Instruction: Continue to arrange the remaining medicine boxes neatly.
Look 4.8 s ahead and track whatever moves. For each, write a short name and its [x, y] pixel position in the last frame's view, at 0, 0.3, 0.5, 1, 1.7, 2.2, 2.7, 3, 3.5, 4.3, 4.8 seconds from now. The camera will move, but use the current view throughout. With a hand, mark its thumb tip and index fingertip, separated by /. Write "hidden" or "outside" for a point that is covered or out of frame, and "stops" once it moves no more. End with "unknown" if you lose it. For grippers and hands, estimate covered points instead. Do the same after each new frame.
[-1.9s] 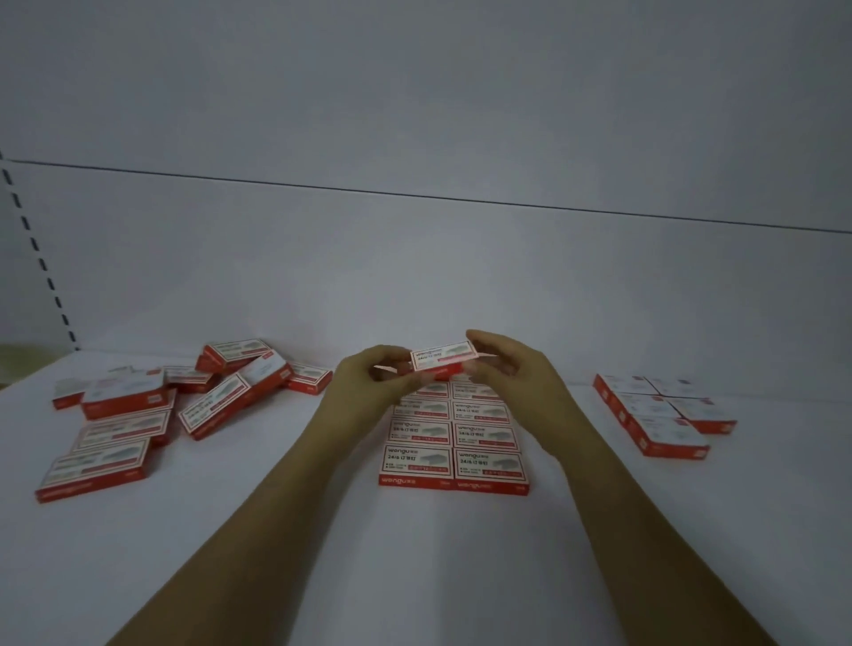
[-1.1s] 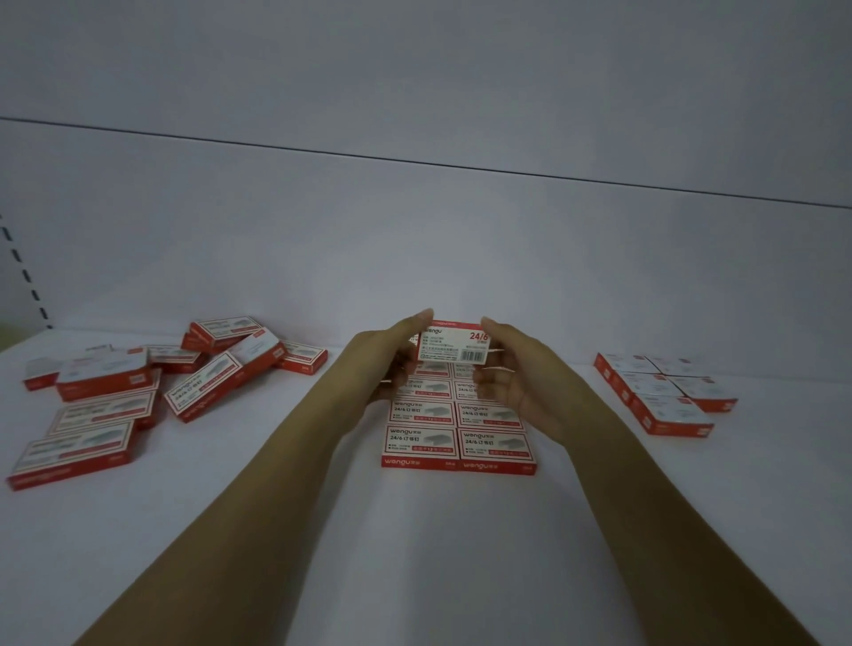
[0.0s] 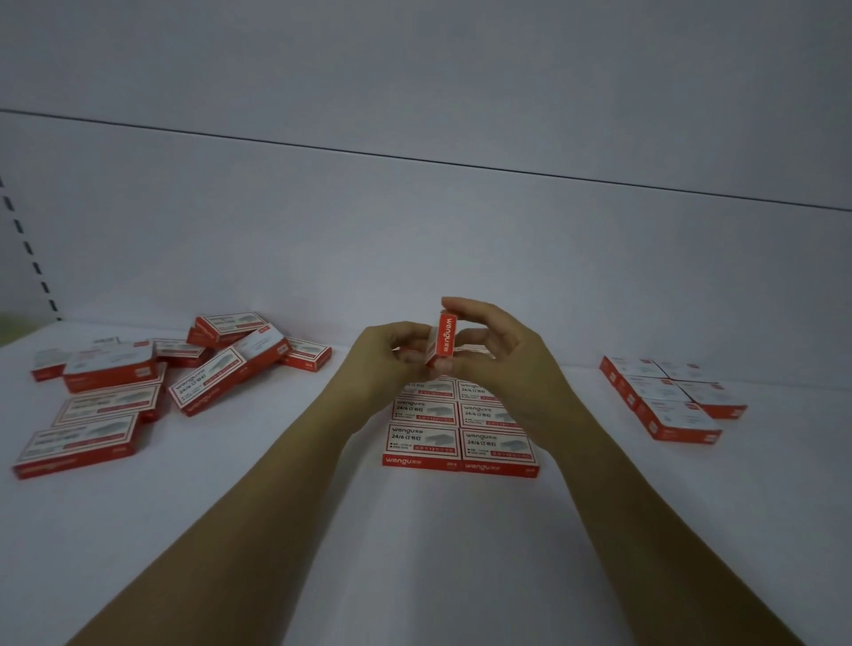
red and white printed staple box: [442, 338] [449, 325] [460, 337] [457, 334] [491, 341] [481, 345] [480, 352] stops
red and white printed staple box: [208, 380] [208, 380] [208, 380] [208, 380] [208, 380] [208, 380] [208, 380] [203, 382] [196, 385] [409, 356] [466, 366]
left hand: [443, 360]/[445, 332] [435, 348]/[430, 310] [456, 353]/[449, 312] [453, 340]/[434, 311] [406, 344]/[397, 311] [399, 351]/[405, 368] [390, 342]/[384, 361] [266, 334]/[256, 340] outside [357, 385]/[346, 326] [441, 368]/[455, 341]
right hand: [435, 359]/[443, 297] [465, 343]/[469, 298] [465, 357]/[465, 323] [467, 340]/[472, 307] [508, 350]/[508, 325] [502, 350]/[496, 338] [487, 342]/[485, 336] [365, 348]/[343, 310] [222, 381]/[178, 341] [419, 369]/[405, 326] [490, 385]/[471, 336]

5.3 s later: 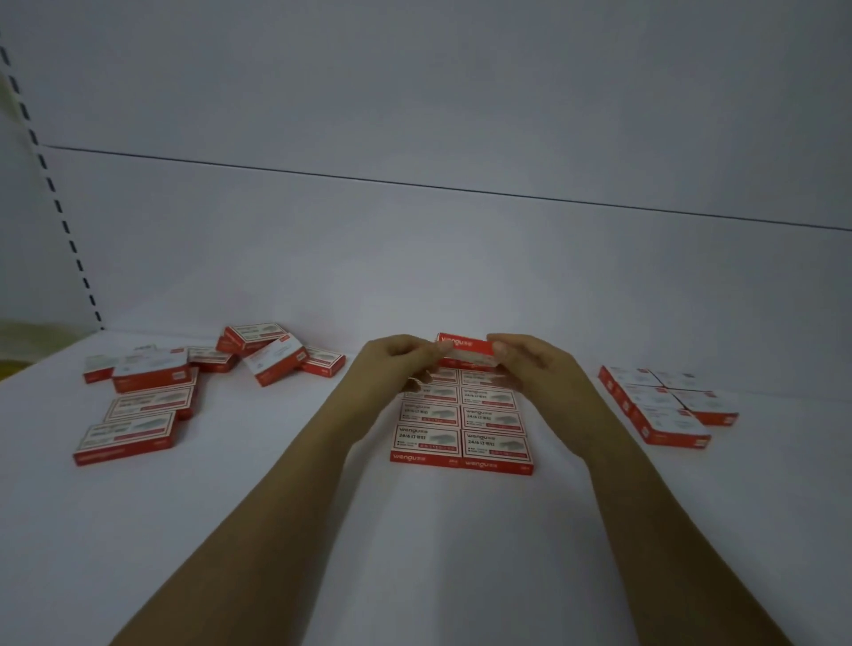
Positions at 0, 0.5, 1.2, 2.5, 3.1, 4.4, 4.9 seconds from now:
red and white printed staple box: [466, 350] [472, 361] [452, 353] [476, 339] [449, 384] hidden [431, 368]
left hand: [447, 344]/[447, 359] [446, 334]/[441, 381] [457, 377]/[467, 348] [453, 352]/[452, 317] [434, 392]/[434, 362] [236, 350]/[221, 342] [92, 398]/[89, 379]
right hand: [494, 346]/[484, 339] [495, 341]/[475, 360] [445, 378]/[448, 326] [483, 347]/[497, 313] [451, 394]/[459, 368] [323, 349]/[329, 318] [265, 377]/[277, 335]

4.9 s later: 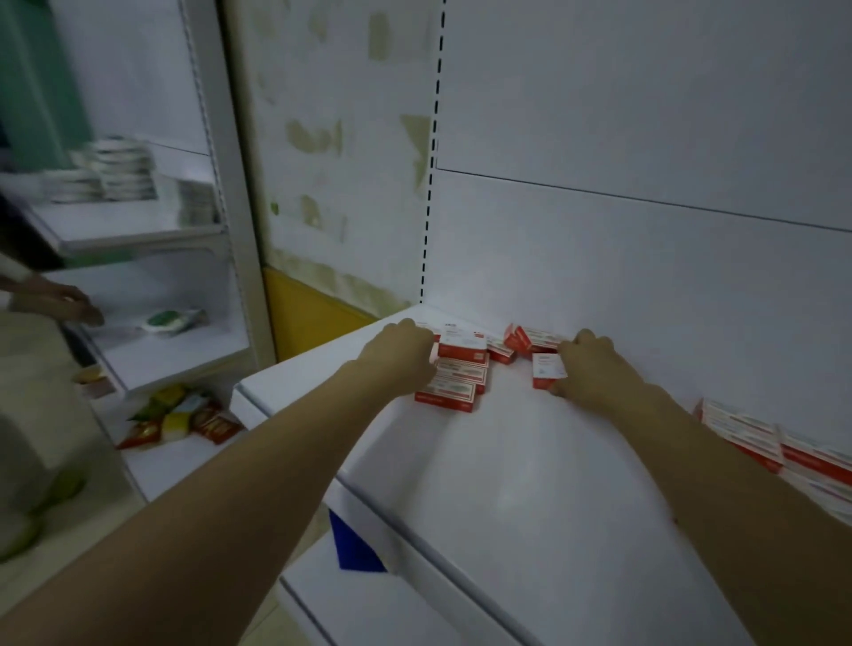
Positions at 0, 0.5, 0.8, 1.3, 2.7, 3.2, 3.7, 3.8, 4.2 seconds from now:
white box with red sides: [549, 370] [720, 384] outside hidden outside outside outside outside outside
left hand: [432, 357]/[429, 342] [611, 390]/[595, 368] [851, 498]/[827, 451] outside outside outside outside outside outside
right hand: [542, 382]/[558, 347] [701, 401]/[728, 354] outside unknown

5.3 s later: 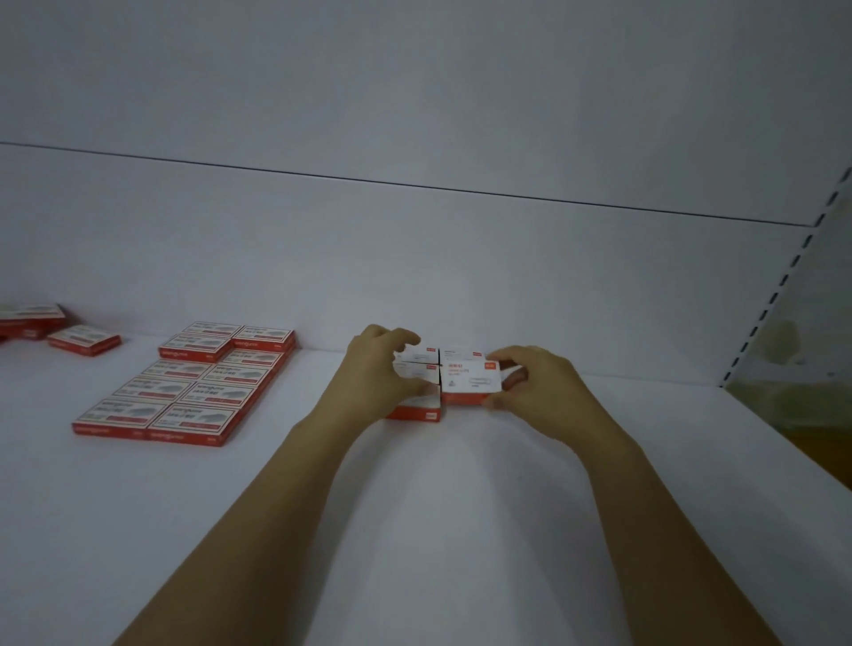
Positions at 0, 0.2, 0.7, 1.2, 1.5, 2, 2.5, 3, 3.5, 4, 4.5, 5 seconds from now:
white box with red sides: [471, 381] [478, 408] [470, 405] stops
white box with red sides: hidden hidden hidden outside outside outside outside outside [208, 365] [551, 513] [604, 418] [434, 351]
left hand: [435, 382]/[420, 332] [430, 423]/[400, 358] [412, 418]/[396, 399] [393, 407]/[369, 378] [197, 398]/[184, 376] outside outside outside [93, 338]/[115, 311] [404, 431]/[419, 395] [500, 407]/[497, 374] [408, 374]/[416, 323]
right hand: [485, 401]/[484, 357] [491, 433]/[486, 395] [480, 425]/[484, 391] [464, 404]/[459, 369] [323, 387]/[323, 367] outside outside outside [172, 384]/[218, 341] [527, 543]/[585, 480] [597, 440]/[620, 396] [444, 369]/[442, 326]

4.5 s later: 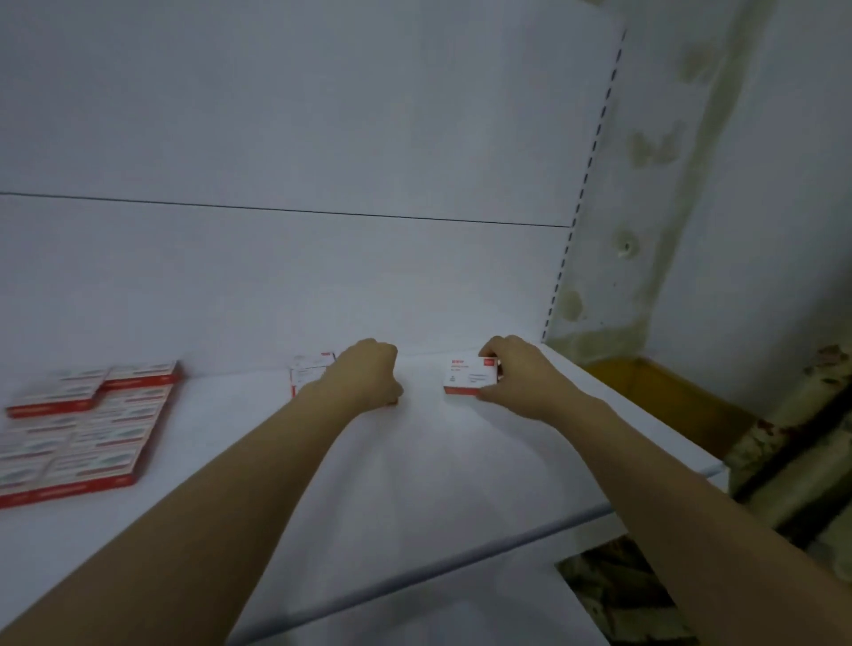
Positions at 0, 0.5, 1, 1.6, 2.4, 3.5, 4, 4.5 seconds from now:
white box with red sides: [470, 374] [335, 351] [321, 346] [316, 353] [318, 345] [319, 326] [324, 394] [320, 423]
left hand: [397, 384]/[389, 360] [316, 375]/[315, 330] [311, 350]/[302, 345] [297, 329]/[302, 359] [320, 376]/[313, 342] [298, 346]/[296, 310] [311, 425]/[307, 382] [317, 443]/[298, 425]
right hand: [468, 390]/[478, 357] [347, 364]/[340, 328] [335, 338]/[332, 324] [334, 332]/[320, 352] [328, 355]/[323, 311] [338, 341]/[349, 311] [343, 408]/[335, 373] [336, 442]/[334, 408]

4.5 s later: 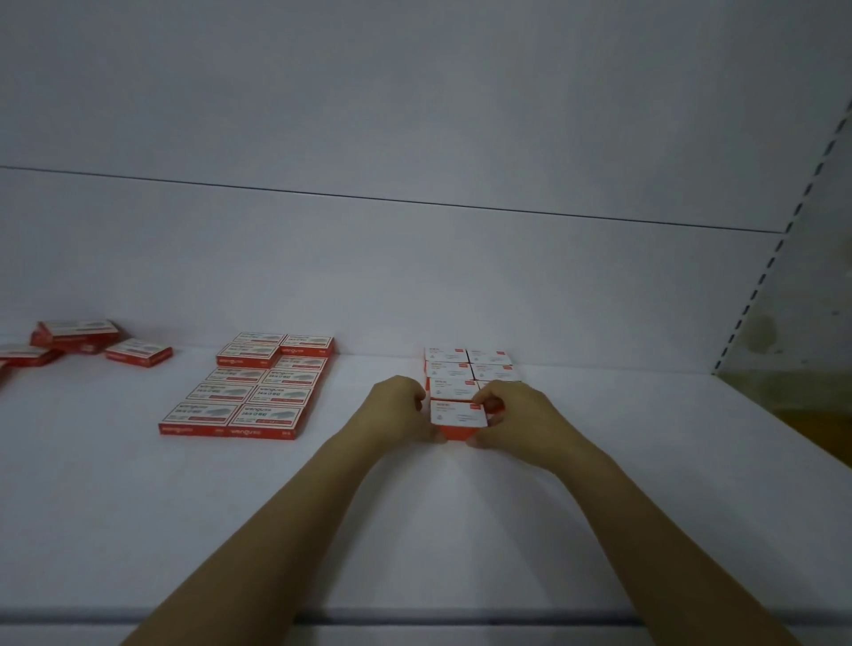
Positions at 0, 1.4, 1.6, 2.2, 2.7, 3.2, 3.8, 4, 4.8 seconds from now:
white box with red sides: [458, 420] hidden hidden hidden hidden [426, 414] stops
red and white printed staple box: hidden hidden outside outside outside [110, 345] [170, 319] [186, 321] [154, 321]
left hand: [448, 438]/[431, 416] outside outside outside outside [153, 360]/[170, 310] [197, 320]/[209, 301] [193, 305]/[215, 327] [214, 355]/[229, 326]
right hand: [467, 442]/[467, 407] [103, 390]/[95, 367] [1, 417]/outside outside outside [166, 366]/[170, 316] [228, 312]/[246, 302] [245, 301]/[242, 327] [160, 343]/[174, 299]

